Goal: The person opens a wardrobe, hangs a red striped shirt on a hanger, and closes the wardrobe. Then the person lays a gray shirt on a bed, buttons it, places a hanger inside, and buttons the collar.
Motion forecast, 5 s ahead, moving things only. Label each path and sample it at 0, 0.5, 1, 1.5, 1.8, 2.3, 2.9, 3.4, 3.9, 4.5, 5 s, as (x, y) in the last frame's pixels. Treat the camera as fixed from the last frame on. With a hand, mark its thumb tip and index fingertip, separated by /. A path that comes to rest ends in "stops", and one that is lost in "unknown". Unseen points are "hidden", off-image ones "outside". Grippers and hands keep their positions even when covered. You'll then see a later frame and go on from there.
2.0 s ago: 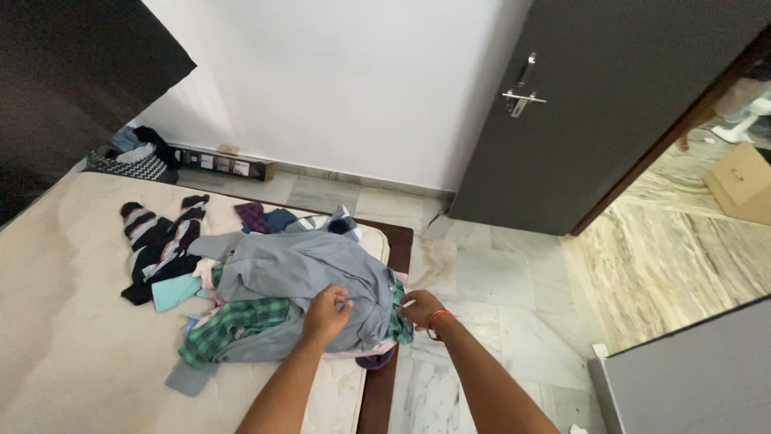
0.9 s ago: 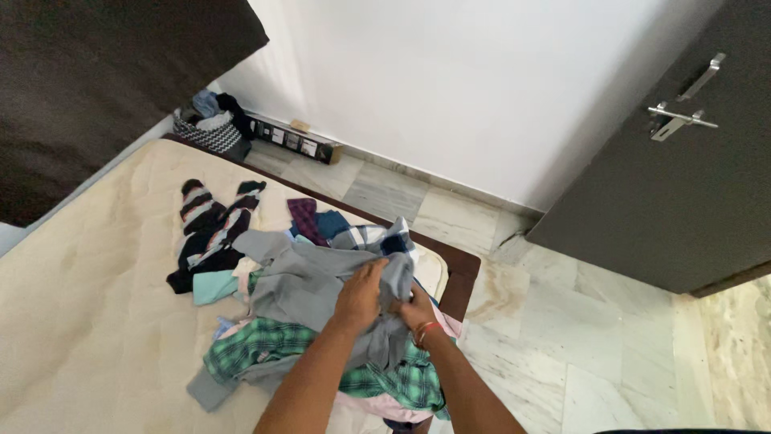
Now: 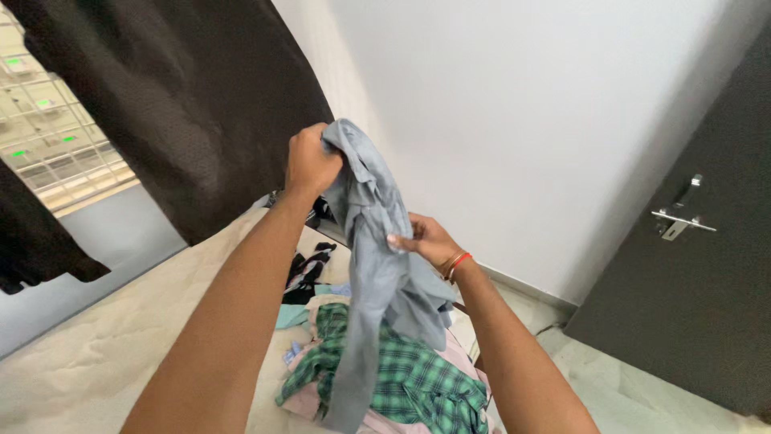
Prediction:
gray button-up shirt: (379, 259) (297, 313) (177, 405) outside outside outside outside outside outside outside outside
left hand: (336, 146)/(336, 135) (140, 151)/(155, 138) outside outside outside outside outside outside outside outside outside
right hand: (389, 240)/(384, 222) (370, 250)/(369, 244) (306, 230)/(298, 226) (255, 261)/(238, 250) (245, 255)/(242, 245) (230, 245)/(208, 242) (210, 241)/(194, 237) (166, 306)/(164, 288) (242, 380)/(239, 364) (257, 396)/(267, 378) (249, 416)/(236, 401)

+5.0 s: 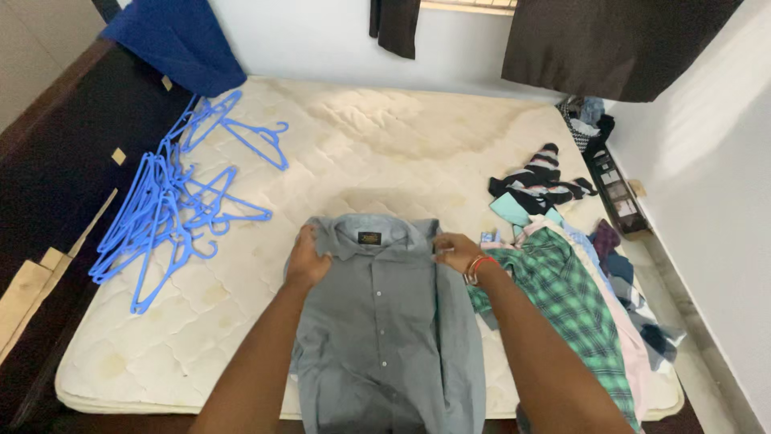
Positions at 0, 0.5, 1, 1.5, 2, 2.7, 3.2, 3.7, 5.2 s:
gray button-up shirt: (379, 328) (388, 329) (379, 332) (374, 348) (366, 360) (381, 363) (381, 349) (383, 343) (378, 354)
left hand: (328, 253)/(312, 227) (341, 324)/(337, 307) (330, 341)/(328, 316) (328, 365)/(315, 344) (303, 397)/(299, 368) (337, 398)/(328, 374) (380, 341)/(378, 328) (374, 325)/(373, 314) (378, 326)/(377, 323)
right hand: (433, 258)/(432, 241) (424, 320)/(433, 306) (410, 327)/(425, 309) (406, 358)/(421, 337) (409, 383)/(418, 366) (415, 375)/(416, 357) (386, 356)/(393, 337) (385, 357)/(388, 352) (445, 292)/(443, 294)

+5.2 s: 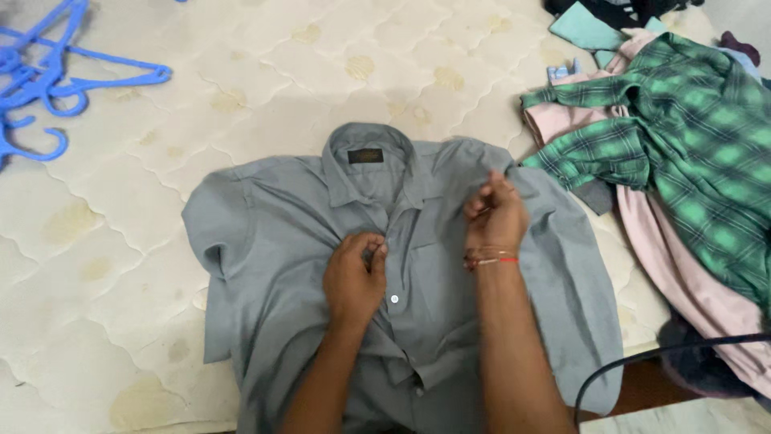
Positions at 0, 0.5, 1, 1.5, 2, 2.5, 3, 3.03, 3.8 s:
left hand: (382, 246)/(378, 241) (379, 249)/(376, 236) (380, 239)/(376, 233) (388, 240)/(382, 242) (400, 243)/(390, 240) (353, 233)/(349, 229) (298, 186)/(260, 164) (296, 183)/(272, 174) (318, 250)/(317, 243)
right hand: (498, 172)/(494, 176) (596, 193)/(596, 194) (401, 248)/(396, 240) (395, 245)/(393, 249) (404, 242)/(395, 249) (453, 231)/(442, 241) (511, 202)/(530, 195) (509, 201)/(524, 200) (459, 217)/(489, 179)

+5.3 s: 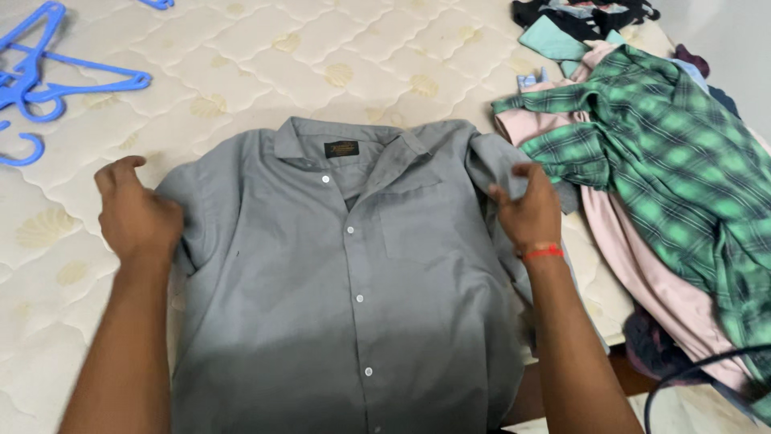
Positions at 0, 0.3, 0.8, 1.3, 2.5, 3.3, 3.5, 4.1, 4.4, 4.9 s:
gray button-up shirt: (355, 283) (365, 278) (362, 263) (362, 268) (376, 257) stops
left hand: (159, 191)/(141, 166) (211, 179)/(189, 208) (194, 129)/(187, 116) (255, 132)/(244, 131) (369, 216)/(358, 207) (370, 218)/(369, 213) (372, 220)/(368, 213) (372, 223)/(359, 216) (371, 229)/(363, 218) (371, 222)/(353, 217)
right hand: (491, 189)/(517, 172) (467, 160)/(497, 130) (482, 146)/(496, 114) (434, 142)/(440, 127) (389, 217)/(387, 211) (377, 218)/(376, 225) (377, 218)/(377, 225) (375, 220)/(374, 226) stops

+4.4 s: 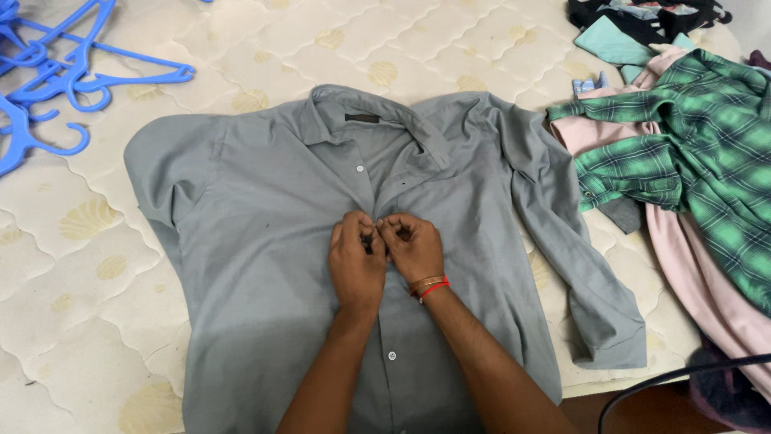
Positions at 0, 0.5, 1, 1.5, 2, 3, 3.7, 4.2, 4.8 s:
gray button-up shirt: (376, 265) (376, 266) (377, 267) (377, 270) (370, 276) (376, 289) (374, 283) stops
left hand: (376, 232)/(367, 220) (376, 225)/(357, 218) (376, 223)/(363, 220) (388, 239)/(377, 239) (391, 310)/(367, 284) (377, 293)/(370, 285) (375, 294)/(365, 286) (374, 293)/(362, 282) (382, 299)/(370, 287)
right hand: (381, 222)/(377, 227) (380, 223)/(376, 226) (390, 214)/(383, 228) (432, 209)/(416, 224) (431, 253)/(428, 248) (403, 304)/(403, 298) (387, 291)/(383, 296) (380, 290)/(380, 299) (389, 284)/(378, 294)

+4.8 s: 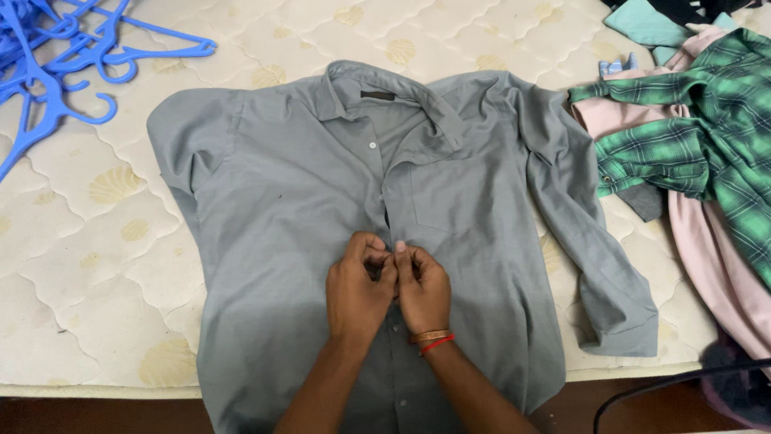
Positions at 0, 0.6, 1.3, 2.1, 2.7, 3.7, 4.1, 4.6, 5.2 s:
gray button-up shirt: (385, 245) (385, 246) (385, 241) (380, 239) (372, 244) (364, 237) (355, 256) (348, 270) (339, 278)
left hand: (391, 259)/(379, 247) (345, 249)/(330, 236) (248, 249)/(228, 245) (236, 209)/(215, 188) (469, 110)/(453, 87) (353, 230)/(353, 216) (367, 325)/(362, 308) (352, 343)/(345, 320) (349, 345)/(341, 325)
right hand: (398, 247)/(388, 258) (437, 250)/(425, 266) (496, 237)/(553, 223) (516, 229)/(545, 232) (593, 217)/(594, 225) (469, 230)/(475, 220) (377, 306)/(380, 303) (362, 347)/(366, 350) (352, 359)/(355, 344)

